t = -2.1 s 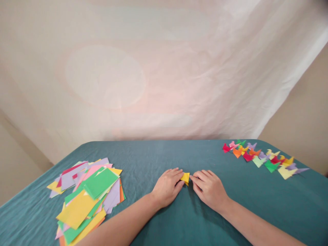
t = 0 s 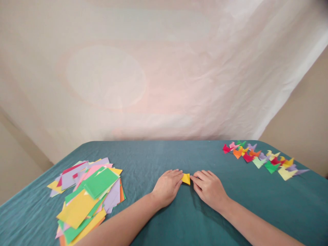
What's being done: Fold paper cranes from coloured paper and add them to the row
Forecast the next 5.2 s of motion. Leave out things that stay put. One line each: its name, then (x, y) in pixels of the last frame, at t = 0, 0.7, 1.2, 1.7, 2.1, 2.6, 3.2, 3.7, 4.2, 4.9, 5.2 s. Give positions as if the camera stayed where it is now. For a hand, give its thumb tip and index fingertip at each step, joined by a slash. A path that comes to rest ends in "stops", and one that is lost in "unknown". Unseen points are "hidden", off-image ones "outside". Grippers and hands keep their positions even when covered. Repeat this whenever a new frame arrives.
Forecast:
right hand: (196, 181)/(191, 180) (194, 183)/(190, 183) (191, 185)/(187, 186) (192, 185)/(184, 182) (192, 186)/(184, 183) (186, 190)/(182, 181) (193, 178)/(190, 177) (187, 174)/(183, 174) (186, 174)/(181, 174) stops

